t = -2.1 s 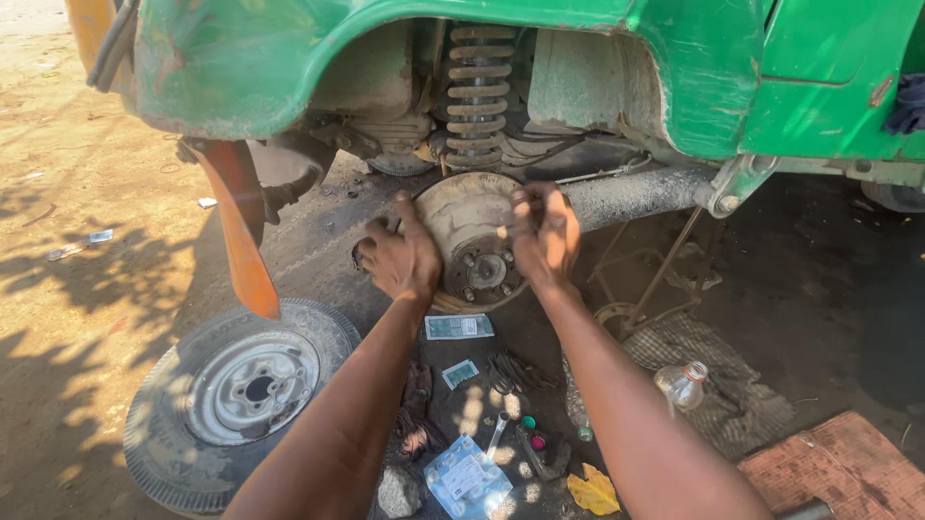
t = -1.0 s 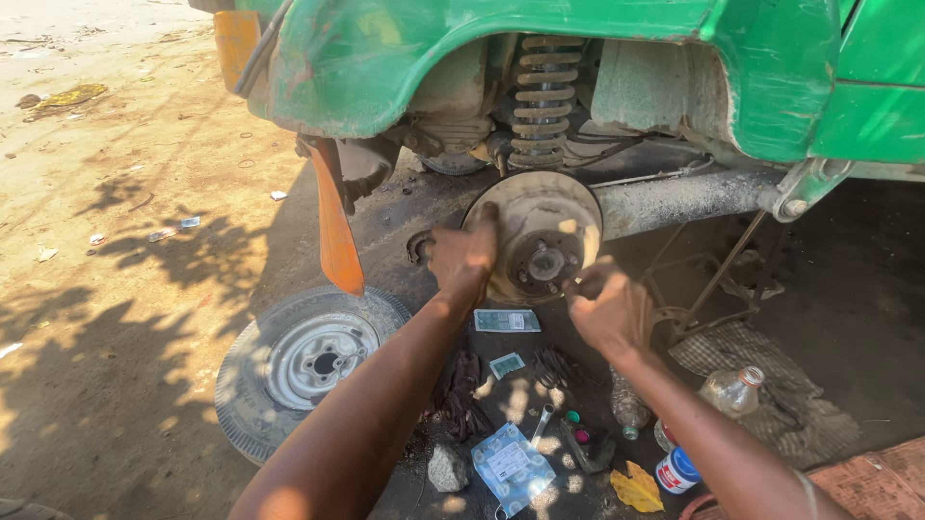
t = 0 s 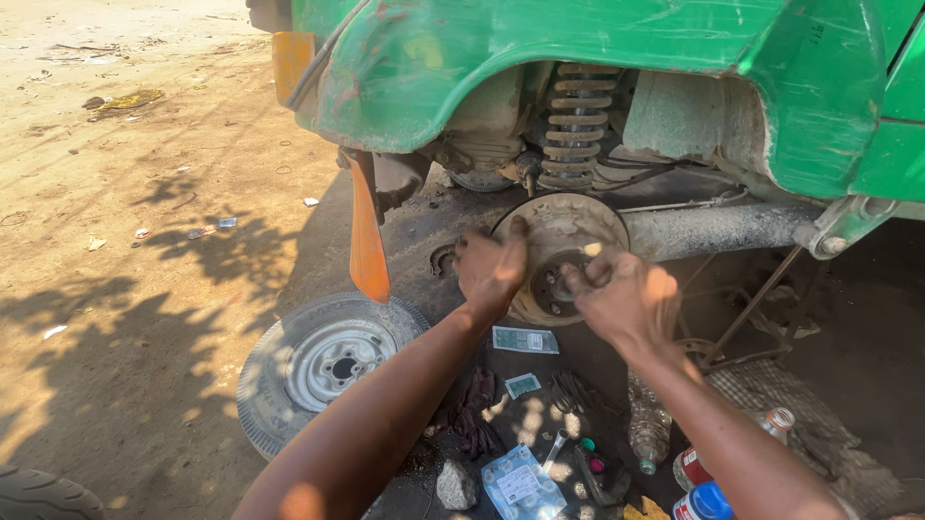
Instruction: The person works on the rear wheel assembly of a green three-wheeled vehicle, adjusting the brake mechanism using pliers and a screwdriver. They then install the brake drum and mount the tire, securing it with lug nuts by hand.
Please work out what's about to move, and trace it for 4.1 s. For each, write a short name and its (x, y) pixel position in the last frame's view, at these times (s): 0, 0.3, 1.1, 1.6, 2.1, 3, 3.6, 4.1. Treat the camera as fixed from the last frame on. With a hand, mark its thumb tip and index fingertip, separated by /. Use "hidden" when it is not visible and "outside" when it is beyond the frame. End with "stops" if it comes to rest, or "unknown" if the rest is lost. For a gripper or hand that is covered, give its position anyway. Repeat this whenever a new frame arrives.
round metal brake drum: (561, 257) (553, 252) (551, 241) stops
left hand: (528, 212)/(463, 229) (502, 228)/(486, 292) (625, 336)/(634, 266) (504, 152)/(510, 164) (367, 365)/(381, 355) (362, 365)/(363, 373) (343, 363)/(339, 364) (360, 385)/(367, 361)
right hand: (562, 278)/(589, 276) (543, 319)/(561, 203) (668, 172)/(596, 216) (668, 272)/(665, 303) (523, 404)/(521, 378) (433, 386)/(434, 371) (516, 377)/(513, 366) (418, 381)/(416, 363)

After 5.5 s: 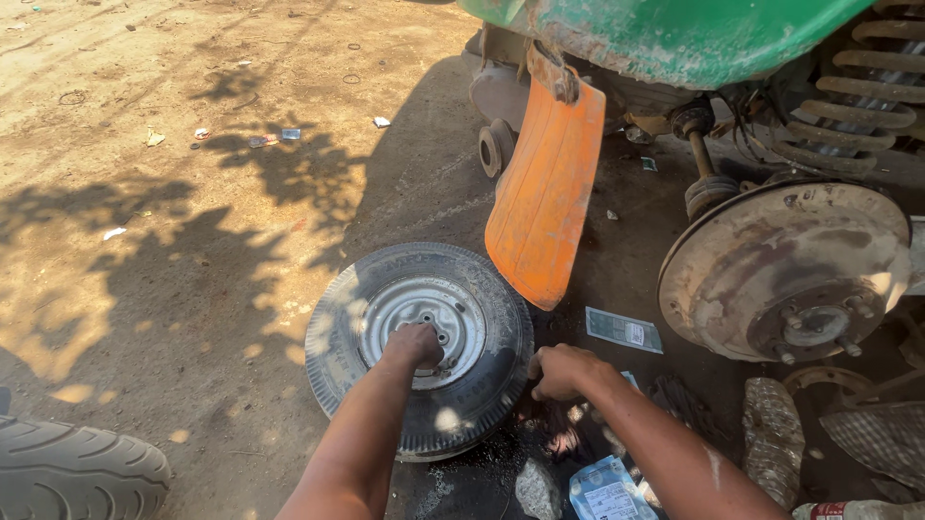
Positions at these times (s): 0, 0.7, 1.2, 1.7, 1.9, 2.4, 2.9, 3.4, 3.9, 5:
tire on silver rim: (421, 335) (427, 406) (425, 402) (423, 403) (417, 409) (456, 437) (568, 512) outside (922, 427) (835, 365)
left hand: (429, 352)/(430, 347) (386, 356)/(384, 345) (327, 353)/(329, 383) (335, 358)/(347, 387) (334, 364)/(335, 388) (350, 378)/(337, 397) (413, 432)/(377, 421) (683, 481)/(538, 413) (861, 290)/(683, 211) (771, 282)/(601, 201)
right hand: (537, 398)/(534, 374) (496, 383)/(543, 345) (474, 389)/(535, 334) (474, 390)/(533, 338) (470, 393)/(531, 350) (526, 426)/(604, 362) (680, 505)/(792, 422) outside outside outside

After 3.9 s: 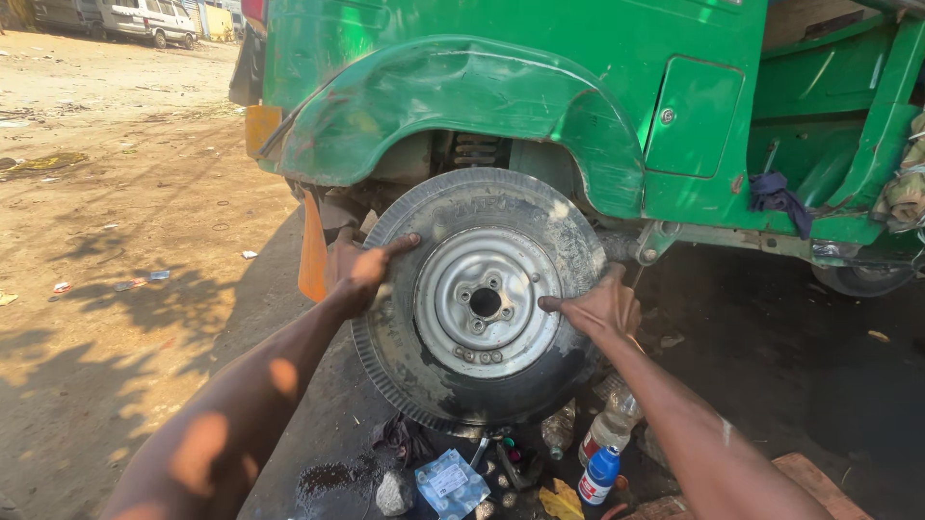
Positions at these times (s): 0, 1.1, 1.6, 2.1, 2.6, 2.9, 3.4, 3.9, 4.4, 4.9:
tire on silver rim: (486, 302) (472, 291) (469, 286) stops
four-hole metal plate: hidden hidden outside outside outside outside outside (442, 502) (470, 428) (469, 296)
left hand: (415, 242)/(375, 233) (413, 255)/(351, 240) (408, 256)/(350, 240) (439, 387)/(445, 367) (415, 508)/(419, 492) (410, 517)/(420, 513) outside (440, 496)/(444, 491) (453, 419)/(448, 424) (449, 312)/(446, 307)
right hand: (543, 302)/(615, 274) (523, 294)/(591, 258) (517, 294)/(593, 257) (477, 384)/(488, 373) (464, 486)/(456, 469) (462, 480)/(456, 465) (471, 476)/(466, 463) (467, 478)/(465, 461) (479, 409)/(482, 414) (487, 314)/(483, 307)

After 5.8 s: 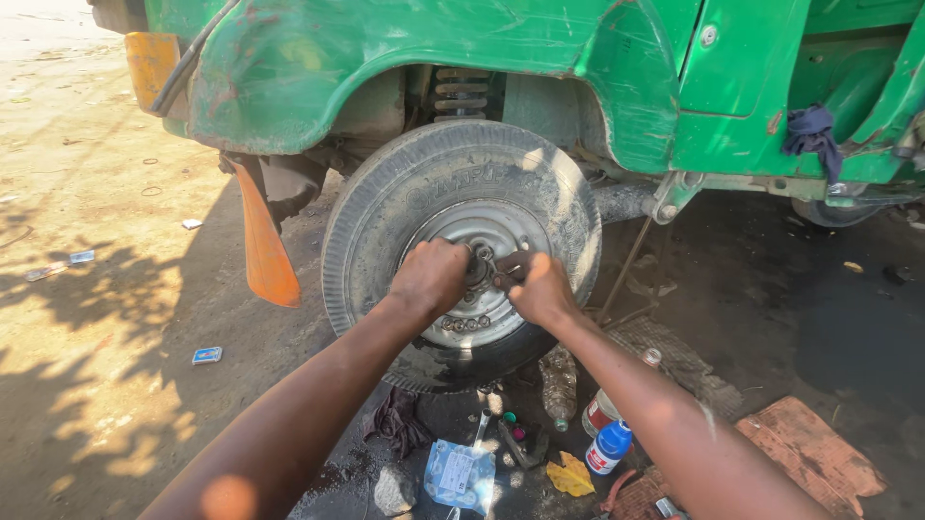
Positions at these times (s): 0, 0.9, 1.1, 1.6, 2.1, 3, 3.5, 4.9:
steel lug nut: (484, 321) (484, 321) (484, 321) (484, 321) (485, 326) (495, 287) (492, 278) (476, 250)
steel lug nut: (447, 322) (447, 322) (447, 322) (447, 322) (457, 326) (447, 309) (448, 312) (446, 277)
left hand: (451, 273)/(455, 267) (434, 279)/(440, 276) (440, 278)/(442, 270) (441, 280)/(444, 270) (448, 345)/(439, 350) (449, 334)/(447, 333) (446, 337)/(441, 331) (444, 275)/(448, 267)
right hand: (507, 283)/(505, 267) (494, 284)/(494, 269) (493, 291)/(495, 269) (498, 292)/(492, 274) (480, 331)/(491, 322) (481, 293)/(500, 282) (493, 283)/(502, 271) (458, 296)/(461, 263)

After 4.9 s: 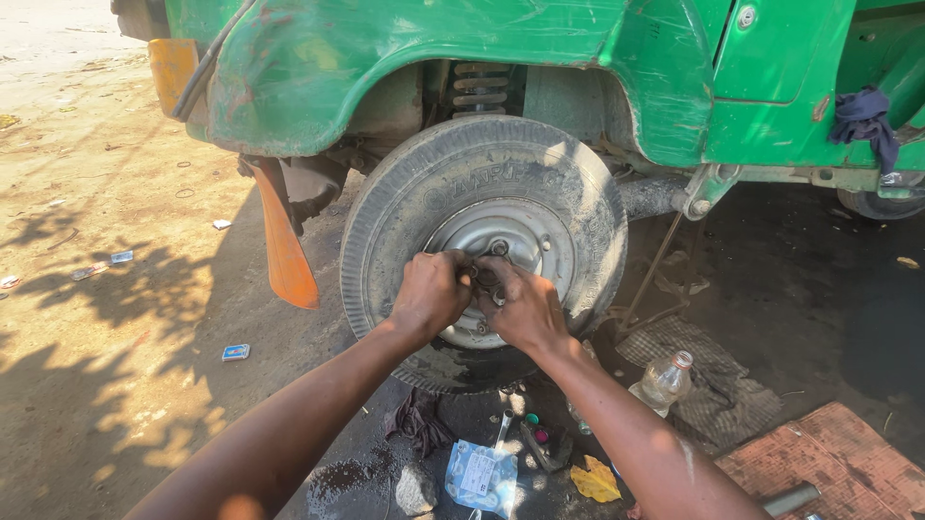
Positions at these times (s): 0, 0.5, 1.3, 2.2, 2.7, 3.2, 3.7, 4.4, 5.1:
steel lug nut: (491, 325) (491, 325) (491, 325) hidden hidden hidden (489, 328) (484, 332) (484, 294)
left hand: (465, 273)/(469, 265) (458, 274)/(466, 250) (429, 212)/(411, 162) (413, 194)/(345, 167) (412, 194)/(346, 167) (411, 194)/(343, 169) stops
right hand: (480, 295)/(483, 262) (475, 283)/(481, 263) (466, 281)/(481, 276) (485, 284)/(481, 274) (481, 285)/(478, 280) (474, 288)/(479, 275) (487, 332)/(506, 324) (463, 343)/(483, 331) (486, 297)/(486, 287)

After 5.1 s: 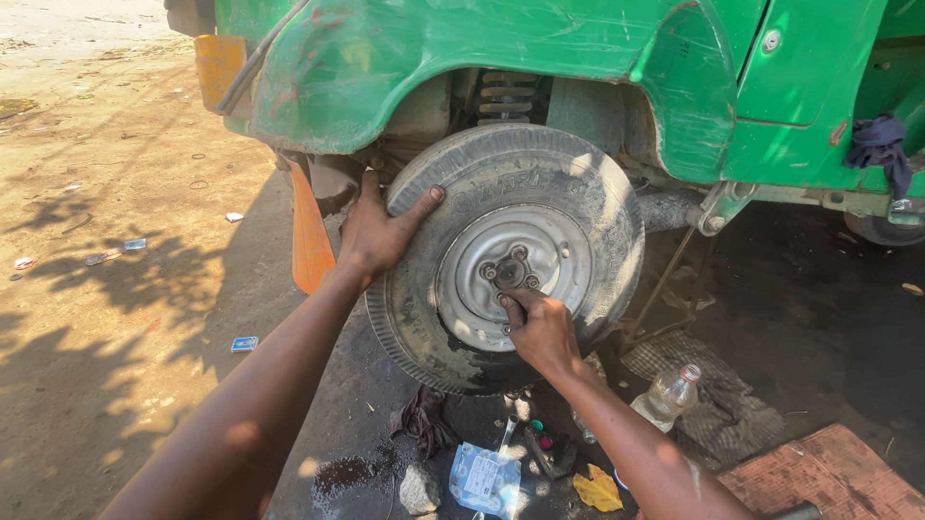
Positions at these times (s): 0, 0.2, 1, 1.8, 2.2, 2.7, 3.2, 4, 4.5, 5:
steel lug nut: (506, 329) (506, 329) hidden hidden hidden hidden hidden hidden (518, 333) (525, 303)
right hand: (506, 300)/(506, 291) (515, 300)/(508, 288) (500, 301)/(516, 303) (505, 310)/(514, 283) (500, 302)/(516, 291) (497, 293)/(517, 317) (501, 309)/(533, 286) (501, 312)/(528, 308) (511, 336)/(539, 341) (520, 312)/(535, 302)

